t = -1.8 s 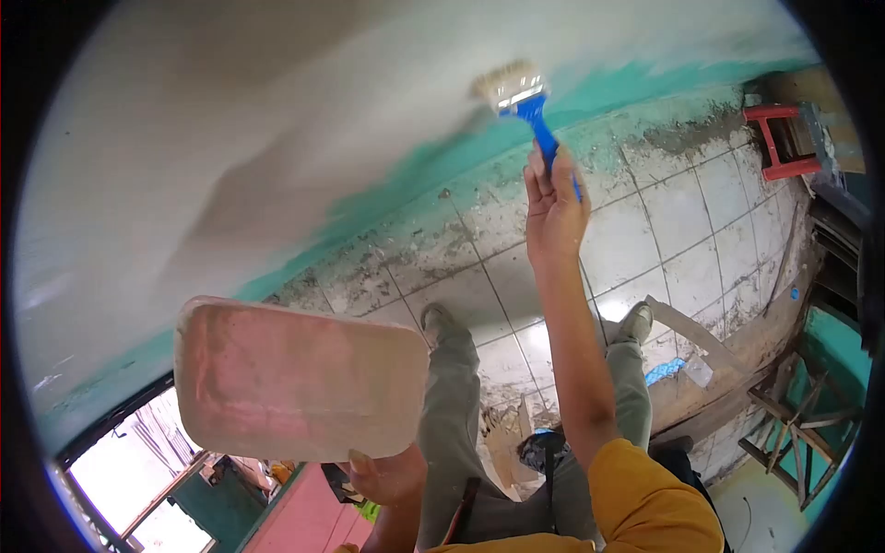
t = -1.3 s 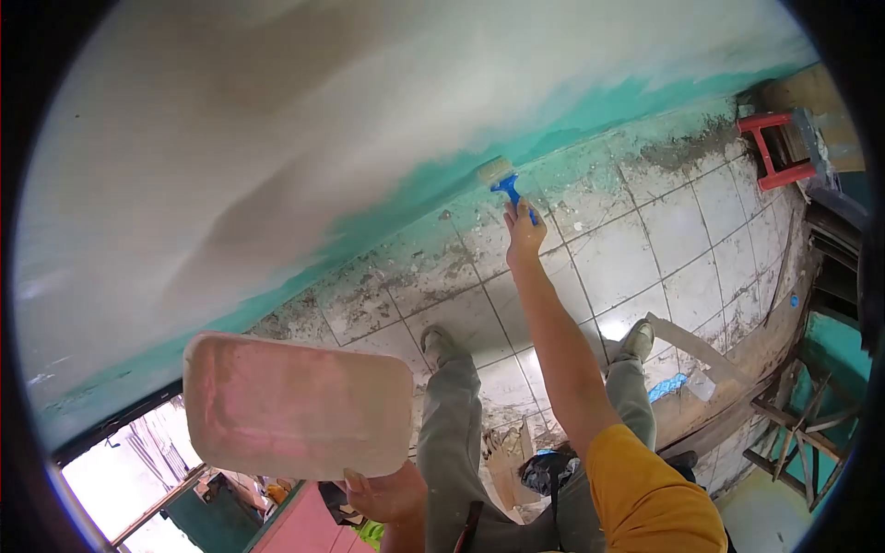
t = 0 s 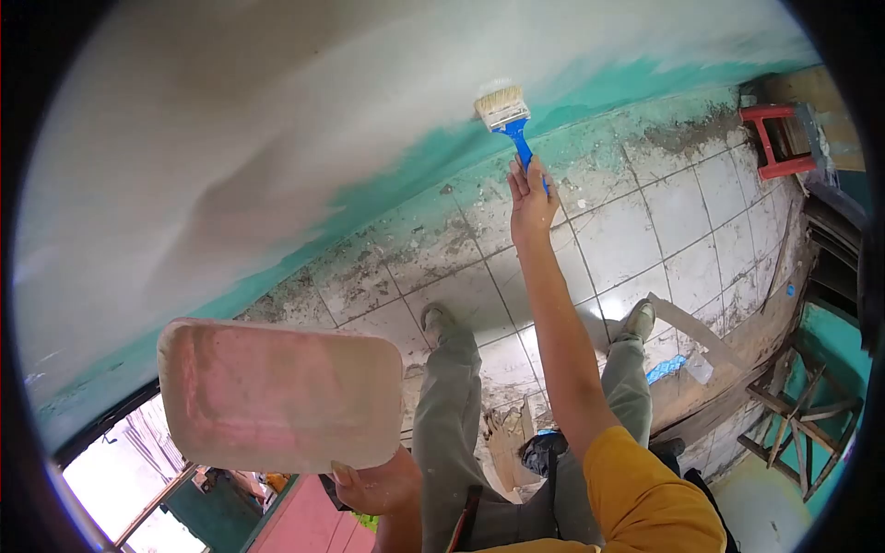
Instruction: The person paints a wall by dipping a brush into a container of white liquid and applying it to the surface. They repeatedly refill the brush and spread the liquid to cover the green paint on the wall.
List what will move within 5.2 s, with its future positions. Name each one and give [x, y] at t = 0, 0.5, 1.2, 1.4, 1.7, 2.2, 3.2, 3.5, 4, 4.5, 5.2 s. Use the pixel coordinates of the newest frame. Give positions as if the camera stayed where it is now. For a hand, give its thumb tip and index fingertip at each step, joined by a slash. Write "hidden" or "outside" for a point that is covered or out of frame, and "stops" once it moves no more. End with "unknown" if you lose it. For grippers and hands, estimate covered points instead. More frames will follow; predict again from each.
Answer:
blue-handled paintbrush: [516, 133] [543, 104] [541, 116] [565, 101] [536, 141] [553, 114] [485, 173] [518, 183] hidden hidden hidden
pink plastic paint container: [279, 395] [297, 407] [298, 394] [300, 400] [317, 420] [318, 423] [232, 392] [242, 397] hidden hidden hidden
left hand: [333, 487]/[315, 426] [348, 501]/[335, 442] [352, 490]/[340, 428] [365, 493]/[347, 434] [381, 502]/[370, 453] [379, 509]/[366, 453] [288, 451]/[257, 410] [292, 486]/[277, 427] unknown
right hand: [536, 163]/[529, 157] [574, 158]/[560, 145] [576, 149]/[565, 144] [597, 150]/[582, 135] [554, 164]/[546, 161] [584, 161]/[570, 147] [501, 187]/[497, 188] [548, 206]/[537, 203] unknown

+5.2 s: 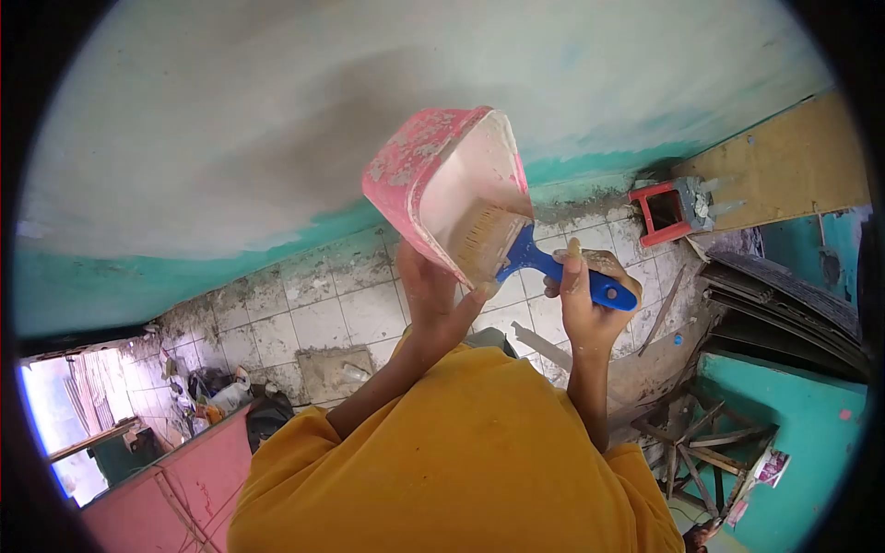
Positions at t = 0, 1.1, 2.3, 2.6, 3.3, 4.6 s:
blue-handled paintbrush: [530, 256] [645, 178] [500, 197] [473, 209] [477, 175] [470, 195]
pink plastic paint container: [448, 194] [516, 155] [371, 225] [382, 240] [367, 268] [382, 267]
left hand: [492, 289]/[423, 219] [563, 218]/[492, 187] [395, 257]/[367, 251] [401, 269]/[380, 259] [384, 296]/[371, 283] [398, 300]/[392, 284]
right hand: [569, 253]/[561, 262] [689, 168]/[671, 180] [513, 215]/[506, 210] [477, 220]/[473, 217] [478, 189]/[478, 186] [475, 202]/[475, 203]

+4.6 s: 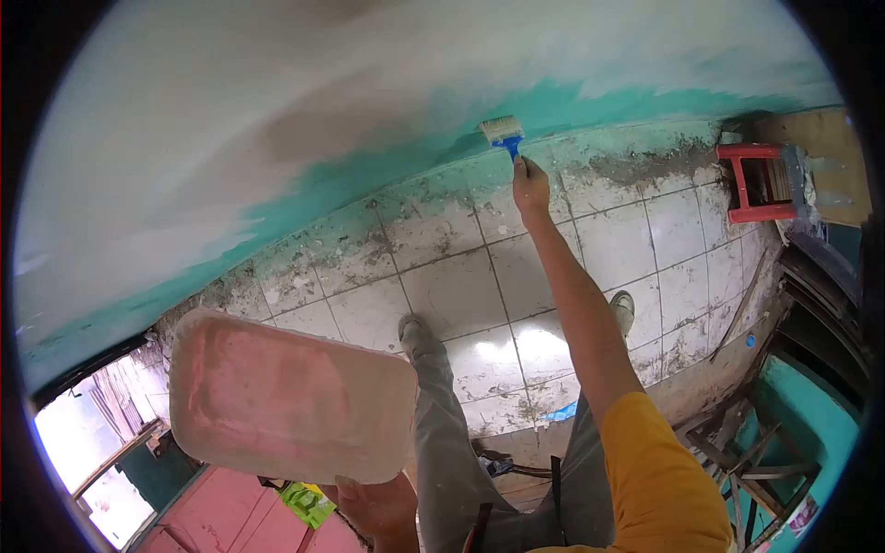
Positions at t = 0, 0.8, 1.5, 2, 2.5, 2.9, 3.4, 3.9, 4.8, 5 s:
blue-handled paintbrush: [510, 145] [524, 142] [530, 142] [564, 95] [528, 114] [505, 134] [545, 97] [551, 128] [586, 91] [570, 99]
pink plastic paint container: [293, 398] [297, 383] [323, 369] [322, 365] [310, 381] [295, 385] [282, 390] [317, 330] [348, 263] [332, 269]
left hand: [334, 493]/[321, 439] [340, 482]/[326, 427] [370, 481]/[352, 422] [371, 474]/[352, 420] [355, 488]/[331, 428] [349, 472]/[331, 425] [331, 495]/[310, 440] [368, 472]/[335, 392] [390, 412]/[334, 335] [368, 423]/[338, 340]
right hand: [520, 159]/[520, 160] [532, 156]/[529, 157] [538, 155]/[535, 164] [574, 128]/[560, 129] [541, 136]/[533, 144] [510, 155]/[503, 159] [556, 132]/[538, 132] [561, 145]/[558, 154] [601, 120]/[587, 122] [578, 129]/[568, 129]

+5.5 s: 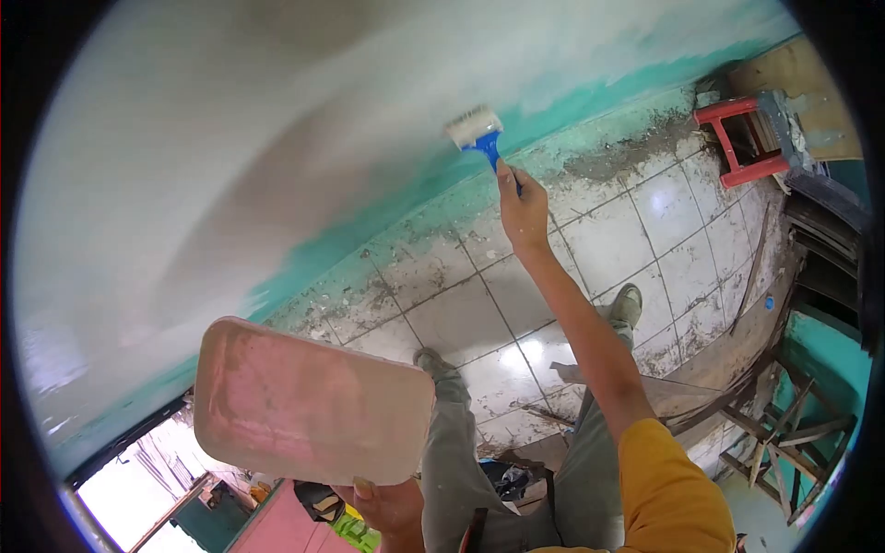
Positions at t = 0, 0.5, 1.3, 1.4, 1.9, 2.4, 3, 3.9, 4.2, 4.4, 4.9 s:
blue-handled paintbrush: [488, 145] [488, 175] [498, 170] [500, 159] [508, 163] [558, 112] hidden hidden hidden hidden hidden
pink plastic paint container: [312, 402] [320, 424] [317, 428] [316, 427] [328, 417] [328, 412] hidden hidden hidden hidden hidden
left hand: [348, 485]/[328, 438] [356, 495]/[343, 453] [357, 501]/[342, 460] [358, 503]/[340, 460] [371, 495]/[350, 452] [378, 508]/[341, 451] unknown
right hand: [502, 170]/[498, 177] [494, 189]/[494, 191] [507, 187]/[508, 188] [513, 176]/[512, 177] [518, 173]/[517, 176] [583, 161]/[566, 157] unknown

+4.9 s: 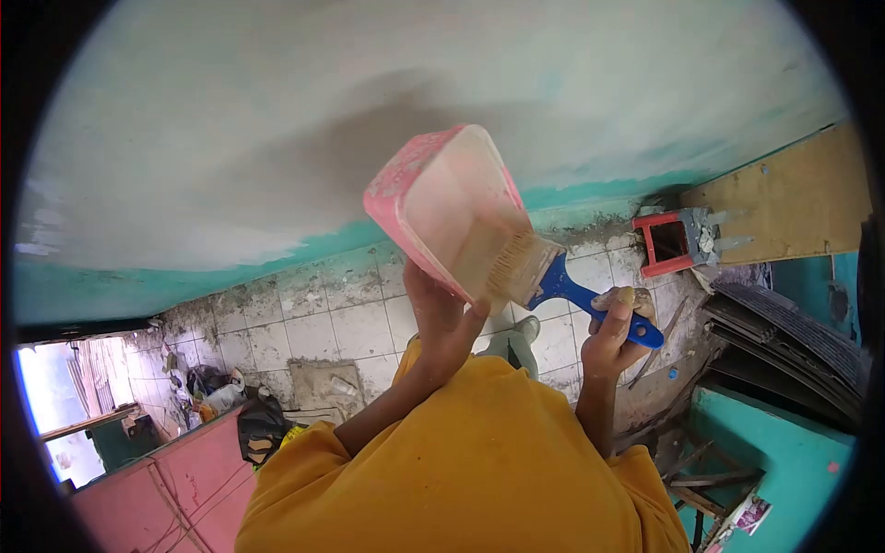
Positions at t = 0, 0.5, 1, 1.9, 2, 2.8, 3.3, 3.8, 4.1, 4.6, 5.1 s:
blue-handled paintbrush: [557, 282] [573, 270] [618, 254] [652, 252] [643, 249] [618, 230] [523, 228] [510, 195] [497, 206] [501, 198] [490, 217]
pink plastic paint container: [448, 212] [436, 207] [474, 213] [551, 213] [556, 212] [494, 211] [423, 239] [410, 269] [400, 286] [410, 282] [407, 289]
left hand: [490, 302]/[431, 242] [476, 292]/[415, 232] [502, 295]/[447, 237] [572, 290]/[518, 236] [578, 287]/[522, 233] [514, 266]/[478, 233] [435, 275]/[406, 257] [426, 300]/[401, 286] [409, 321]/[400, 304] [417, 315]/[407, 299] [414, 323]/[412, 307]
right hand: [609, 294]/[612, 302] [648, 285]/[629, 288] [690, 280]/[669, 285] [677, 258]/[671, 264] [666, 258]/[660, 259] [631, 260]/[620, 251] [523, 237]/[525, 240] [513, 211]/[512, 211] [499, 220]/[499, 219] [507, 209]/[507, 211] [492, 227]/[491, 226]

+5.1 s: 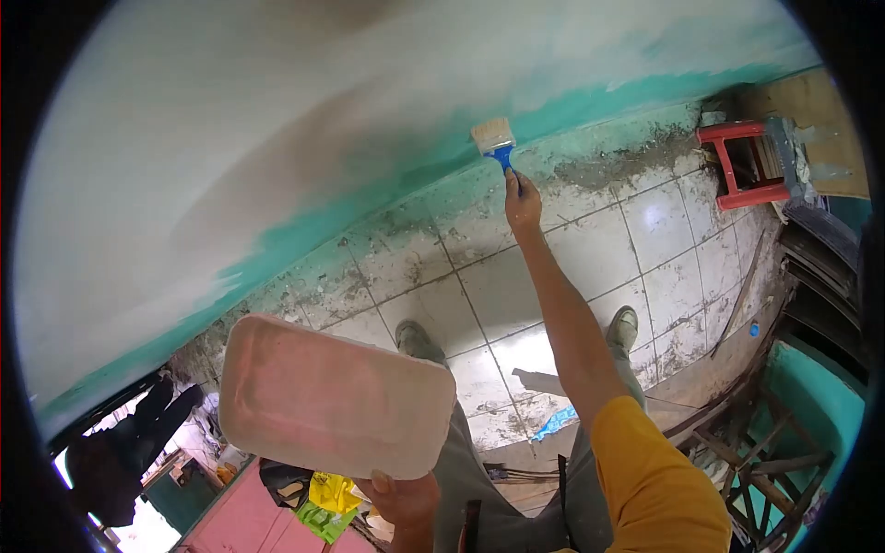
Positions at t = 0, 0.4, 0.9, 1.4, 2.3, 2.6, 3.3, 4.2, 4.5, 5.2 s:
blue-handled paintbrush: [502, 155] [523, 100] [493, 163] [530, 107] [534, 116] [540, 95] [484, 133] [475, 139] [483, 131] [543, 106]
pink plastic paint container: [336, 398] [348, 418] [321, 418] [329, 426] [325, 413] [316, 410] [293, 424] [285, 422] [284, 428] [303, 409]
left hand: [364, 482]/[357, 436] [375, 503]/[362, 457] [350, 495]/[342, 454] [368, 512]/[333, 459] [357, 513]/[347, 457] [347, 500]/[342, 454] [333, 510]/[305, 459] [322, 502]/[316, 459] [339, 525]/[332, 475] [383, 485]/[355, 466]
right hand: [511, 173]/[508, 171] [540, 138]/[529, 142] [502, 178]/[503, 180] [549, 138]/[538, 144] [552, 139]/[548, 151] [561, 139]/[546, 132] [499, 153]/[497, 169] [492, 162]/[488, 173] [494, 167]/[484, 170] [563, 129]/[552, 144]

